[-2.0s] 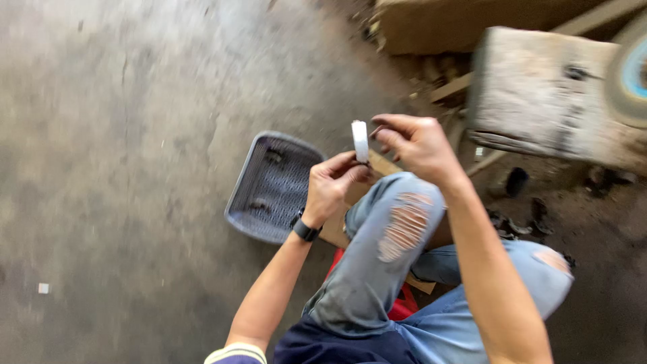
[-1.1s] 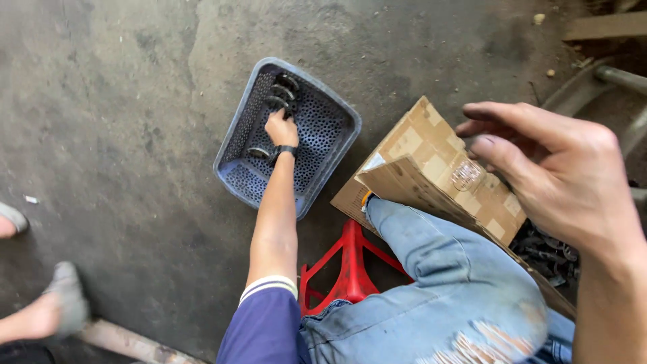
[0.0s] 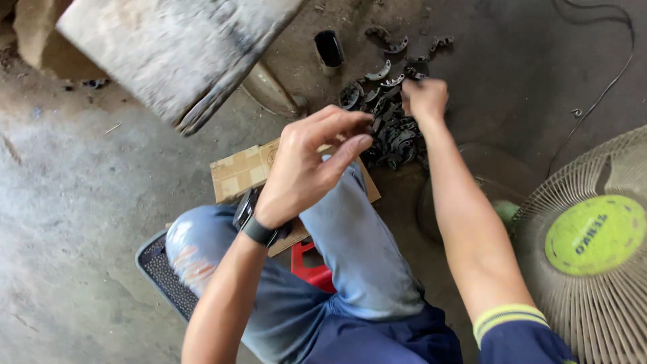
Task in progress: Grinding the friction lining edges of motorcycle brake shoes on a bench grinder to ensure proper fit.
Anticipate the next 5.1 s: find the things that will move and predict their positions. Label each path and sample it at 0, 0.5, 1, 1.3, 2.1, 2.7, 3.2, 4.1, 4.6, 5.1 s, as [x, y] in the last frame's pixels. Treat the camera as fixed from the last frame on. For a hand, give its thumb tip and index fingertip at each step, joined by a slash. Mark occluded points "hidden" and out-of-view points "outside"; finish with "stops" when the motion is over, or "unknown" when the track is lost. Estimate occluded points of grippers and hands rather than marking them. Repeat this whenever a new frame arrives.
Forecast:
curved metal brake shoe: hidden [398, 115] [386, 96] [314, 78] [232, 45] [235, 41] [233, 41] [231, 44] stops
left hand: [365, 142]/[368, 119] [359, 122]/[358, 111] [332, 156]/[336, 141] [275, 138]/[263, 110] [216, 54]/[215, 48] [215, 47]/[211, 42] [217, 46]/[212, 40] [219, 52]/[213, 45] [226, 63]/[222, 57] [223, 61]/[217, 55]
right hand: [405, 83]/[407, 93] [392, 118]/[398, 124] [385, 111]/[381, 90] [315, 89]/[309, 68] [257, 33]/[249, 33] [264, 34]/[255, 33] [263, 32]/[253, 31] [260, 30]/[249, 31] [250, 28]/[243, 28] [254, 32]/[247, 32]

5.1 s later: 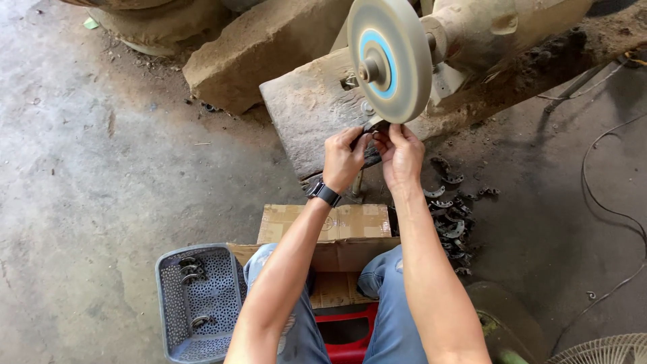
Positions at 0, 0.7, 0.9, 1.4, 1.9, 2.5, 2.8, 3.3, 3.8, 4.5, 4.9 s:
curved metal brake shoe: [373, 125] [361, 127] [368, 129] [365, 125] [359, 128] [355, 125] [347, 128] [361, 129] [378, 127] [384, 125] [378, 125]
left hand: [368, 135]/[364, 129] [353, 144]/[350, 139] [363, 143]/[358, 139] [359, 142]/[354, 139] [352, 144]/[348, 141] [343, 140]/[340, 133] [335, 145]/[332, 140] [347, 139]/[344, 129] [368, 130]/[365, 124] [375, 131]/[372, 123] [369, 135]/[365, 126]
right hand: [395, 121]/[387, 118] [379, 125]/[372, 120] [388, 122]/[380, 118] [384, 121]/[377, 115] [376, 126]/[369, 120] [374, 125]/[365, 121] [364, 127]/[355, 123] [377, 130]/[368, 125] [400, 126]/[391, 122] [408, 122]/[397, 121] [401, 126]/[391, 123]

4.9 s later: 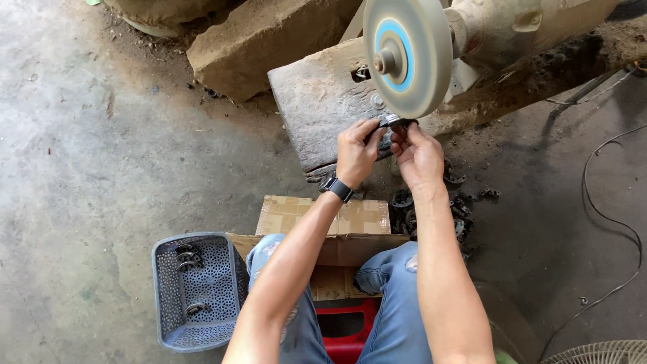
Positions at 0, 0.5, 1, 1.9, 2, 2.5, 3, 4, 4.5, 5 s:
curved metal brake shoe: [392, 120] [391, 123] [382, 120] [381, 119] [376, 116] [395, 120] [380, 117] [155, 249] [211, 283] hidden
left hand: [382, 130]/[379, 121] [378, 134]/[378, 123] [373, 130]/[372, 120] [371, 131]/[373, 132] [367, 135]/[369, 136] [375, 129]/[380, 117] [366, 132]/[367, 123] [150, 262]/[146, 260] [208, 282]/[205, 285] [208, 254]/[194, 255]
right hand: [415, 122]/[404, 120] [412, 126]/[403, 122] [406, 123]/[397, 119] [403, 118]/[394, 118] [395, 115]/[387, 115] [410, 125]/[402, 120] [401, 117]/[394, 112] [101, 273]/[105, 263] [143, 266]/[147, 258] [152, 250]/[152, 241]

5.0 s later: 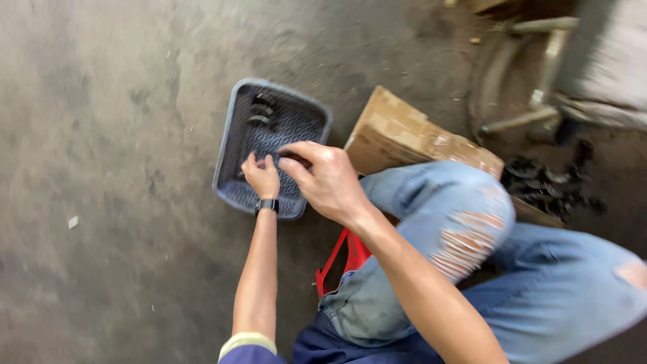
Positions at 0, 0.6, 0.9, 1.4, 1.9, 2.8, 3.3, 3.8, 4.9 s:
curved metal brake shoe: hidden hidden hidden hidden [598, 180] outside outside outside outside
left hand: [269, 157]/[254, 152] outside outside outside outside outside outside outside outside
right hand: [284, 163]/[284, 149] outside [620, 203]/[619, 199] [523, 185]/[525, 178] [627, 186]/[610, 186] outside outside outside outside

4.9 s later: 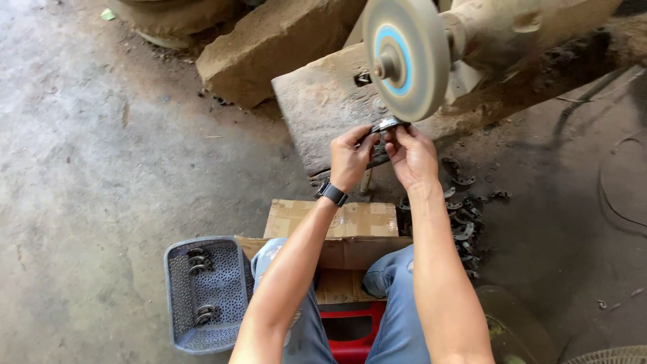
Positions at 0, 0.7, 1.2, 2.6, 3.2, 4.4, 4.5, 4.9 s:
curved metal brake shoe: [386, 124] [399, 125] [402, 122] [391, 127] [384, 122] [381, 123] [381, 121] [372, 128]
left hand: [376, 135]/[376, 127] [396, 128]/[396, 122] [398, 131]/[397, 123] [386, 140]/[383, 132] [379, 134]/[376, 126] [372, 136]/[370, 128] [368, 137]/[365, 129] [363, 144]/[361, 137]
right hand: [398, 127]/[394, 120] [421, 119]/[415, 118] [420, 120]/[415, 115] [408, 121]/[405, 114] [403, 120]/[400, 115] [398, 126]/[393, 118] [394, 125]/[390, 118] [387, 127]/[383, 122]

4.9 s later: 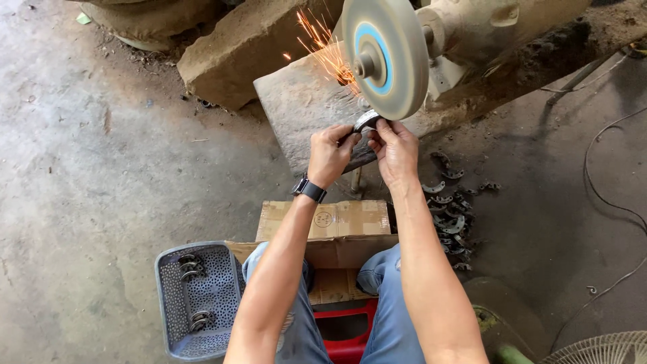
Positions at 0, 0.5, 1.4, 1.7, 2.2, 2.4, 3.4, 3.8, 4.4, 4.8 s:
curved metal brake shoe: [366, 120] [367, 112] [360, 114] [361, 112] [362, 113] [358, 114] [366, 115] [358, 115] [368, 118] [383, 119]
left hand: [358, 137]/[355, 129] [355, 132]/[353, 123] [349, 132]/[348, 122] [350, 131]/[348, 123] [352, 130]/[349, 122] [343, 129]/[342, 119] [357, 127]/[355, 117] [340, 127]/[339, 118] [351, 132]/[351, 122] [374, 141]/[377, 143]
right hand: [382, 119]/[377, 114] [379, 115]/[372, 112] [373, 116]/[368, 111] [373, 115]/[369, 108] [376, 113]/[371, 109] [369, 117]/[364, 112] [384, 117]/[378, 113] [370, 119]/[362, 116] [381, 120]/[374, 115] [396, 117]/[391, 113]

